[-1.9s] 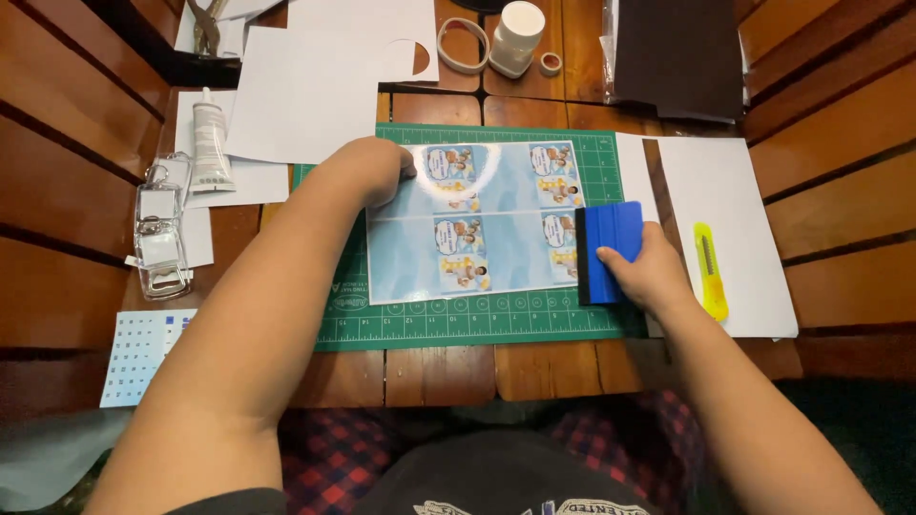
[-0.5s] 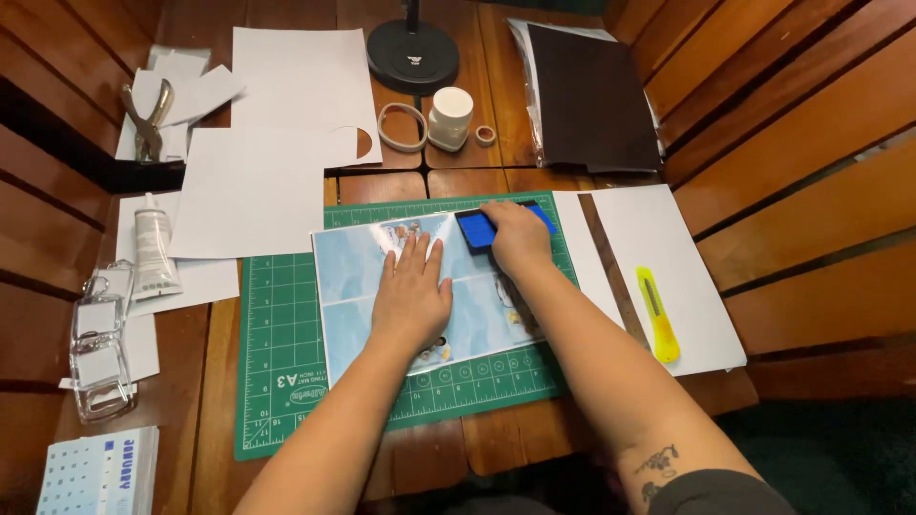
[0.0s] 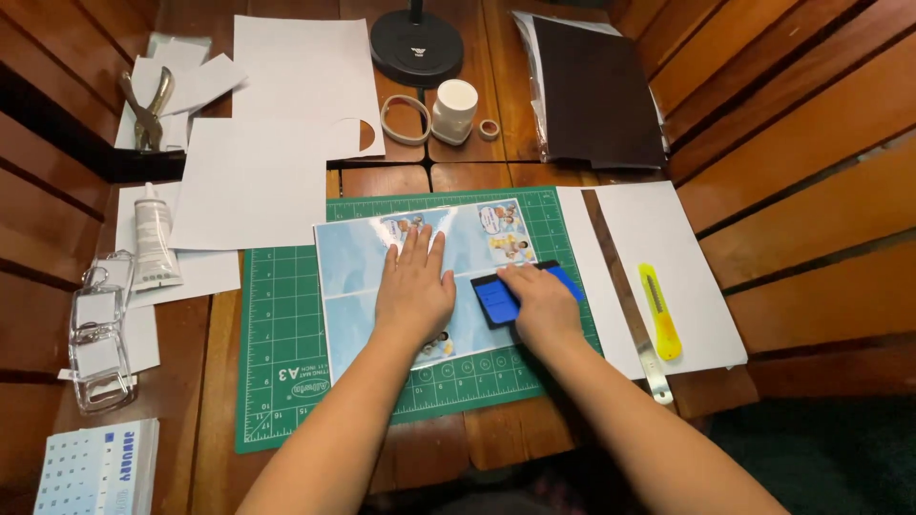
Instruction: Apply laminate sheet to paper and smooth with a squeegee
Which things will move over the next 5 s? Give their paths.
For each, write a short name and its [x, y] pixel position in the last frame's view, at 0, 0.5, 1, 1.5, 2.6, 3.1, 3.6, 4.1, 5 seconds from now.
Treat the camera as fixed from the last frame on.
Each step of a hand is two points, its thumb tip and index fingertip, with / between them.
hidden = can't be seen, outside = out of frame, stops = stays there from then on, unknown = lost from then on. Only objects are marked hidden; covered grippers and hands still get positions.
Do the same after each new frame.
blue squeegee: [525, 293] [507, 218] [544, 351] [510, 232] [475, 220] [496, 361] [446, 230] [458, 361] [409, 256]
left hand: [450, 272]/[440, 236] [446, 271]/[437, 235] [445, 274]/[430, 238] [379, 350]/[360, 277] [395, 349]/[360, 272] [382, 335]/[363, 273] [375, 333]/[360, 275] [378, 331]/[363, 272] [365, 334]/[346, 292]
right hand: [526, 289]/[498, 273] [508, 213]/[484, 200] [544, 354]/[514, 326] [518, 234]/[481, 219] [476, 217]/[452, 204] [496, 362]/[465, 340] [441, 224]/[422, 210] [455, 360]/[427, 338] [400, 256]/[387, 244]

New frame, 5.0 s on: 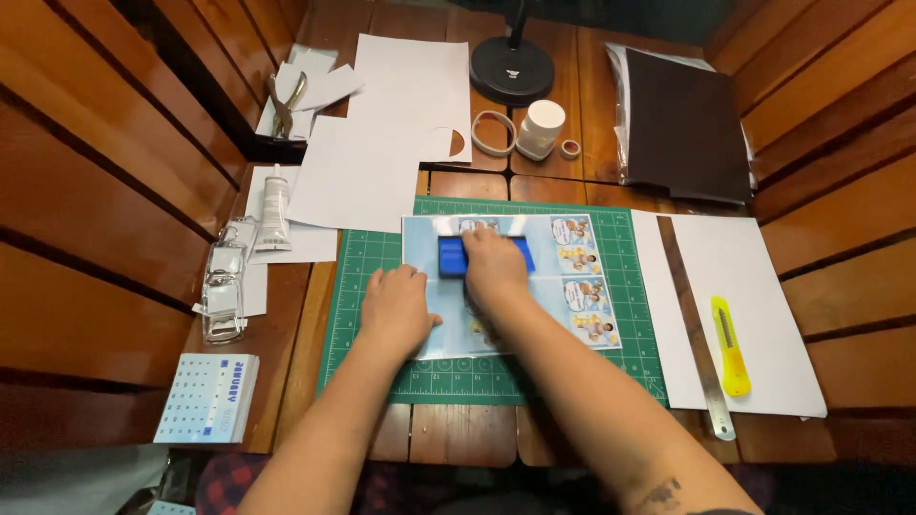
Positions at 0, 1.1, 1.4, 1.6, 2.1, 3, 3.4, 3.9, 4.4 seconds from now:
blue squeegee: [485, 255] [452, 232] [447, 278] [455, 317] [469, 409] [794, 358] [794, 372] stops
laminated blue photo sheet: [508, 280] [506, 280] [506, 280] [506, 280] [509, 279] [505, 279] [514, 268] [603, 185] [621, 220]
white backing sheet: [358, 173] [358, 173] [358, 173] [358, 173] [358, 173] [358, 173] [358, 173] [358, 173] [382, 334]
left hand: [437, 320]/[425, 279] [403, 312]/[396, 303] [386, 316]/[402, 311] [372, 293]/[392, 290] [488, 275]/[476, 226] [507, 262]/[489, 210] [508, 204]/[506, 199] [510, 195]/[507, 154] [403, 301]/[403, 284]
right hand: [477, 254]/[466, 242] [441, 230]/[439, 227] [437, 273]/[427, 258] [445, 318]/[433, 294] [467, 411]/[458, 399] [791, 340]/[824, 332] [712, 327]/[730, 308] [606, 268]/[614, 239] [641, 299]/[659, 258]

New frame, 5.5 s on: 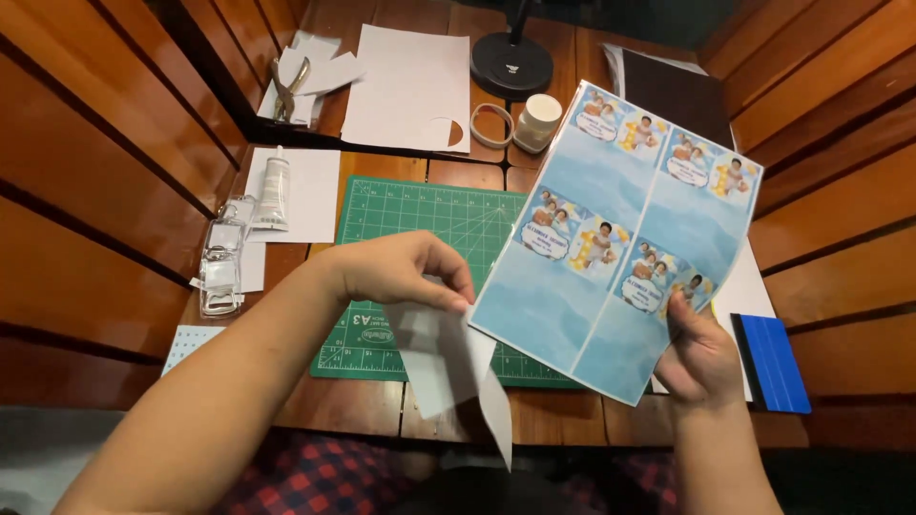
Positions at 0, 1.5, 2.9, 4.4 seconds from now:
laminated blue photo sheet: [631, 237] [575, 258] [517, 286] [510, 289]
white backing sheet: [451, 358] [313, 331] [265, 63] [433, 81]
left hand: [465, 310]/[471, 305] [435, 312]/[437, 302] outside [264, 260]/[226, 228]
right hand: [676, 294]/[671, 252] [642, 271]/[626, 261] [568, 310]/[588, 282] [565, 308]/[585, 288]

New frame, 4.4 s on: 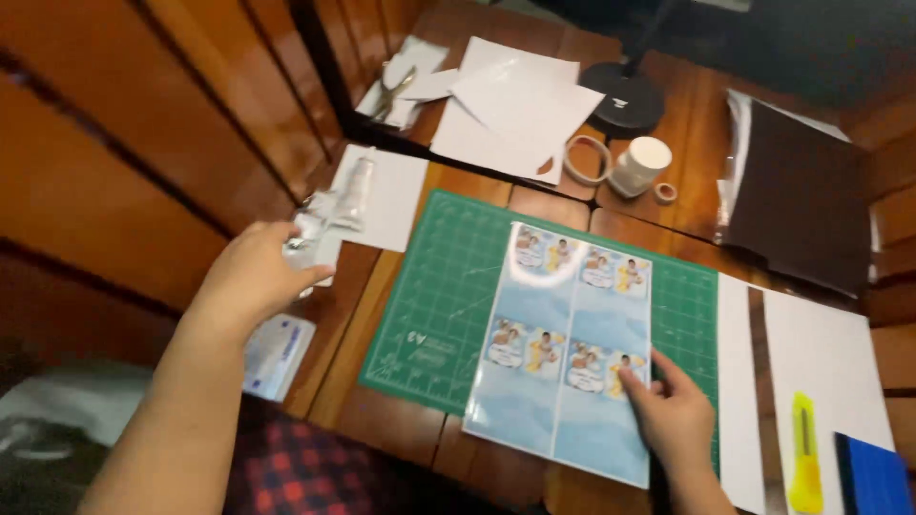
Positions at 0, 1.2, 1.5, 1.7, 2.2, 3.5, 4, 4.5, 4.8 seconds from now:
small January calendar card: [272, 355] [490, 324] [603, 362] [626, 340] [605, 312] stops
left hand: [332, 270]/[303, 232] [499, 317]/[475, 269] [615, 343]/[578, 333] [601, 318]/[579, 311] [573, 320]/[580, 287] stops
right hand: [625, 371]/[651, 352] [578, 419]/[615, 383] [626, 398]/[635, 388] [653, 359]/[659, 348] [634, 319]/[640, 306] stops

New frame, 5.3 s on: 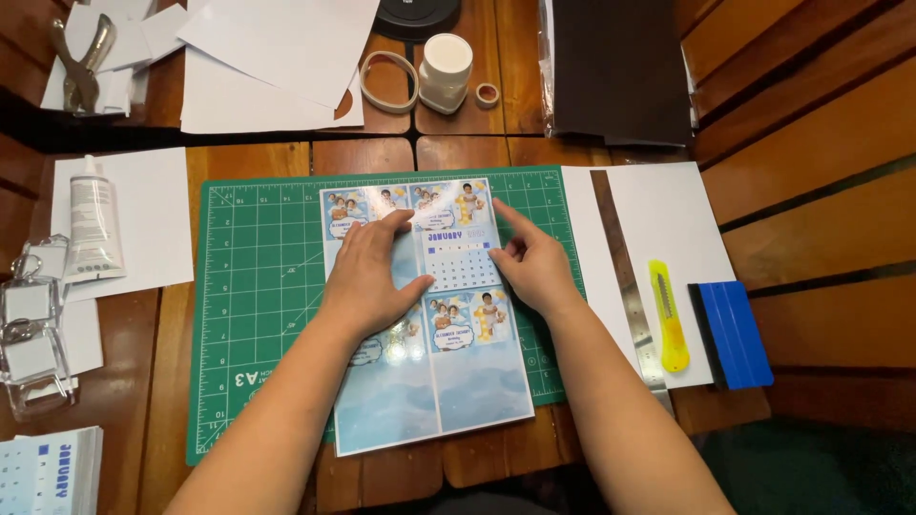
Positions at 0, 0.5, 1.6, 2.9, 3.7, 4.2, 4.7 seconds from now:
small January calendar card: [461, 257] [464, 258] [463, 254] [461, 250] [461, 248] [464, 250] [405, 372]
left hand: [427, 281]/[412, 211] [430, 280]/[435, 238] [427, 279]/[428, 241] unknown
right hand: [496, 255]/[496, 205] [493, 255]/[481, 221] [492, 254]/[503, 190] [507, 242]/[525, 191] [476, 261]/[491, 214] [476, 264]/[488, 222] [439, 384]/[470, 366]

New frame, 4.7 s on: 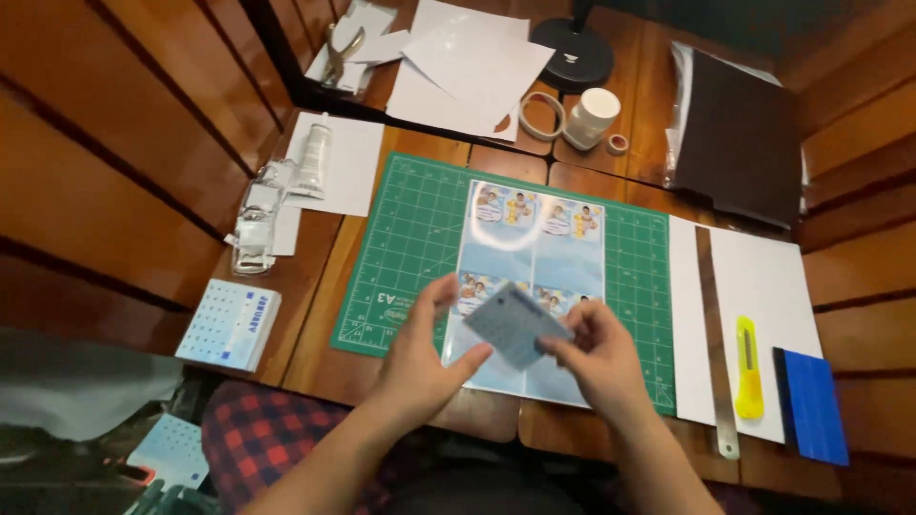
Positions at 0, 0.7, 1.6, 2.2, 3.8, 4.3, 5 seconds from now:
laminated blue photo sheet: [530, 286] [530, 286] [532, 285] [527, 290] [488, 272] stops
white backing sheet: [475, 64] [475, 64] [475, 64] [475, 64] [475, 64] [471, 55] [486, 141]
small January calendar card: [517, 325] [194, 322] [208, 314] stops
left hand: [486, 352]/[452, 277] [206, 281]/[240, 281] [538, 264]/[549, 195] [557, 237]/[551, 195] [523, 120]/[516, 92] [541, 80]/[515, 45] [487, 194]/[528, 160]
right hand: [541, 343]/[571, 336] [625, 391]/[632, 380] [633, 403]/[636, 402] [639, 401]/[642, 400] unknown

